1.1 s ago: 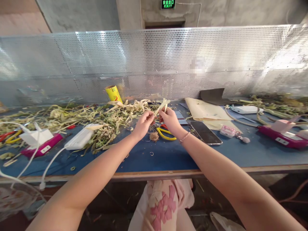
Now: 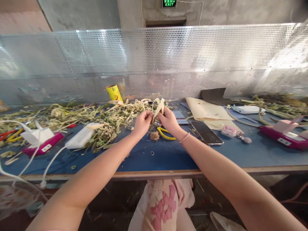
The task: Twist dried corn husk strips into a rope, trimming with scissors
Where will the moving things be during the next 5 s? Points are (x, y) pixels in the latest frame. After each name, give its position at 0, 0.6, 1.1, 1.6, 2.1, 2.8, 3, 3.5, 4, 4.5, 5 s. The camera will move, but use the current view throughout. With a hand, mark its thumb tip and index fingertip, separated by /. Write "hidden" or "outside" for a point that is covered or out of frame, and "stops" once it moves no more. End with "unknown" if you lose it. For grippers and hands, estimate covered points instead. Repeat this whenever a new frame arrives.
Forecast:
right hand: (157, 113)/(159, 114) (158, 113)/(159, 113) (158, 112)/(161, 114) (155, 115)/(158, 118) (155, 115)/(159, 118) (157, 117)/(156, 119) (156, 117)/(157, 119) (158, 112)/(160, 115) (157, 113)/(159, 115) (155, 114)/(155, 113) (157, 111)/(162, 106)

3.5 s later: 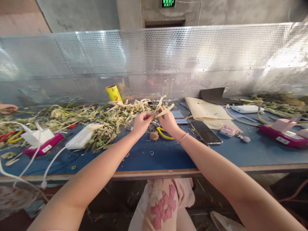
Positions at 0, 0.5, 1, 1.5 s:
right hand: (157, 113)/(159, 115) (156, 113)/(158, 115) (154, 114)/(154, 113) (157, 111)/(161, 106)

